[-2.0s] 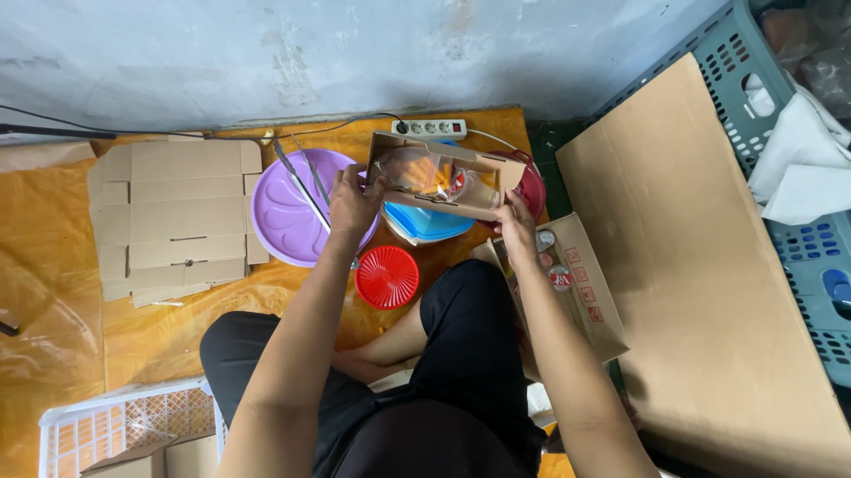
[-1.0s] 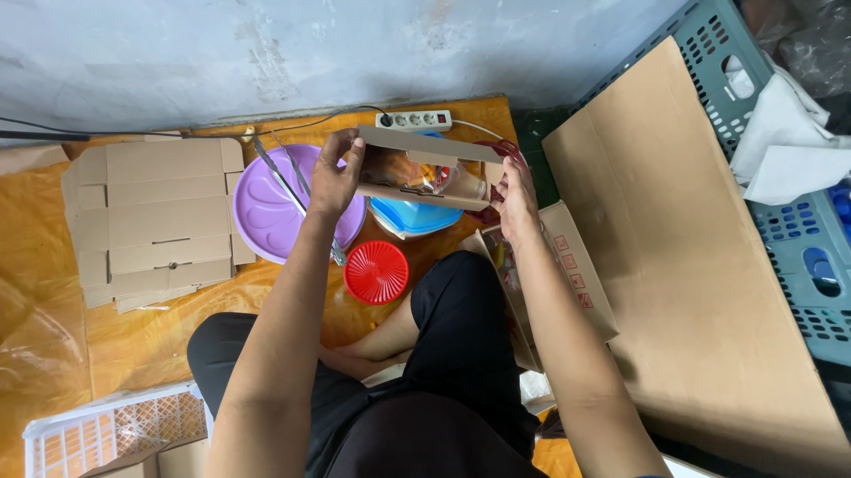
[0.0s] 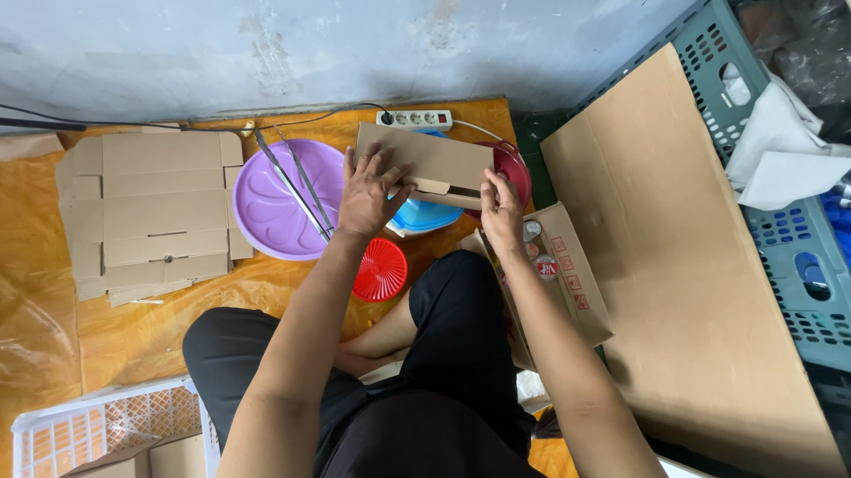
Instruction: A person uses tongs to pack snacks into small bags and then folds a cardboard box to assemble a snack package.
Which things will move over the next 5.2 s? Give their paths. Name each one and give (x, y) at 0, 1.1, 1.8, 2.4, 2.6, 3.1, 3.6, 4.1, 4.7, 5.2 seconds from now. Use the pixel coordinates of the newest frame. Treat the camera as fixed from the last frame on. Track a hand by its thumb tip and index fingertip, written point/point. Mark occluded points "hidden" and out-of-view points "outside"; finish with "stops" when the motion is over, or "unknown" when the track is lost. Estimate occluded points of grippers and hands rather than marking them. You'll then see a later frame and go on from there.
left hand: (413, 189)/(407, 169) (419, 177)/(411, 161) (420, 174)/(411, 159) (419, 177)/(411, 162) (420, 184)/(411, 164) (413, 192)/(407, 176) (412, 188)/(409, 180) (411, 189)/(408, 183) (410, 191)/(415, 181) (408, 191)/(420, 181)
right hand: (485, 186)/(485, 169) (486, 192)/(512, 165) (439, 181)/(453, 173) (436, 185)/(454, 173) (458, 201)/(457, 182) (478, 191)/(483, 174) (475, 193)/(481, 176) (435, 201)/(441, 183) (435, 192)/(437, 185) (451, 185)/(458, 178)

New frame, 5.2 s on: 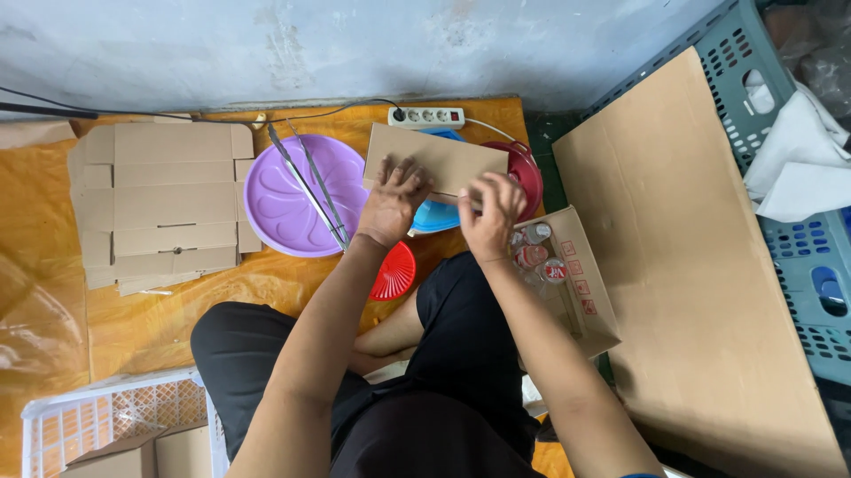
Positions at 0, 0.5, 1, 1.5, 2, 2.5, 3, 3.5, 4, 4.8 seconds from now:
folded cardboard snack box: (436, 162) (438, 173) (374, 215) (249, 326) outside outside outside outside (179, 472) hidden
left hand: (420, 194)/(432, 185) (418, 193)/(431, 183) (390, 218)/(349, 226) (277, 318)/(243, 296) (107, 470)/(73, 438) outside outside (203, 448)/(198, 430) (149, 308)/(150, 347) (201, 271)/(220, 254)
right hand: (465, 190)/(472, 184) (482, 183)/(484, 195) (428, 232)/(442, 230) (312, 325)/(322, 264) (251, 394)/(240, 351) (308, 353)/(302, 334) (319, 362)/(315, 349) (345, 361)/(343, 348) (399, 341)/(398, 343) (417, 348)/(416, 351)

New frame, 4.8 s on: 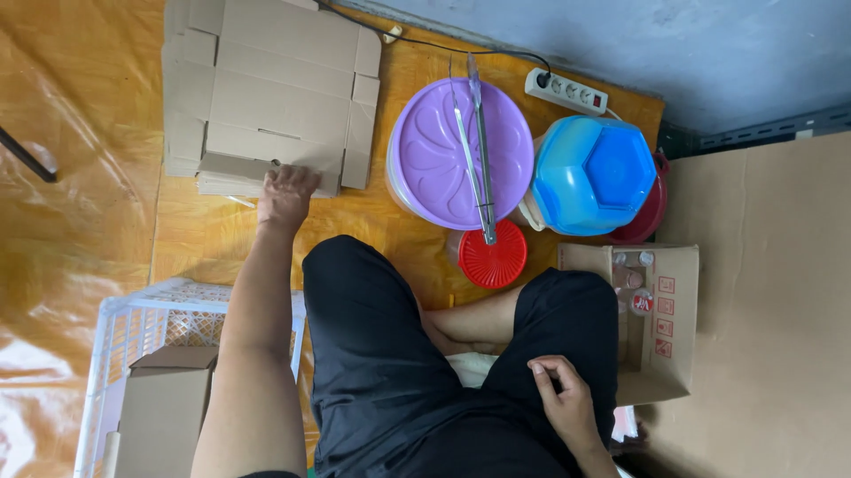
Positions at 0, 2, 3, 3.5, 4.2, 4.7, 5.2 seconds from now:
flat die-cut cardboard box blank: (279, 93) outside (731, 336) (735, 341) (727, 346) (743, 365) outside
brown feather duster: hidden (583, 436) (690, 346) (746, 372) (740, 409) (837, 439) outside
left hand: (291, 193)/(313, 179) (777, 332)/(796, 309) (647, 332)/(643, 318) (654, 336)/(648, 317) (642, 341)/(660, 333) (654, 360)/(674, 361) (732, 371)/(730, 364)
right hand: (537, 365)/(529, 365) (524, 433)/(529, 453) (675, 427)/(678, 412) (685, 427)/(688, 413) (682, 433)/(666, 432) (697, 419)/(697, 432) outside

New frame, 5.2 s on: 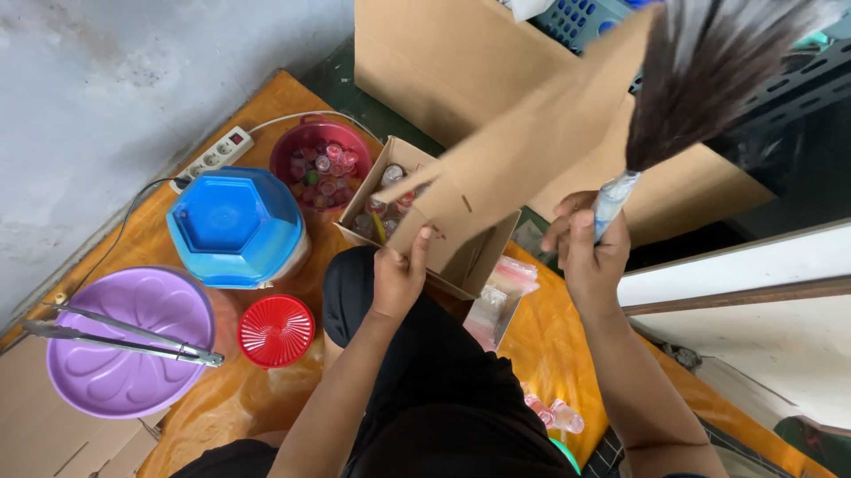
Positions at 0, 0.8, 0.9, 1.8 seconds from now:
flat die-cut cardboard box blank: (512, 157) (440, 225) stops
brown feather duster: (691, 86) (535, 203) (472, 194) (567, 294)
left hand: (424, 236)/(427, 228) (393, 242)/(392, 243) (391, 242)/(391, 242) (386, 243)/(388, 260)
right hand: (585, 209)/(564, 217) (527, 263)/(532, 244) (511, 281)/(509, 255) (553, 346)/(562, 344)

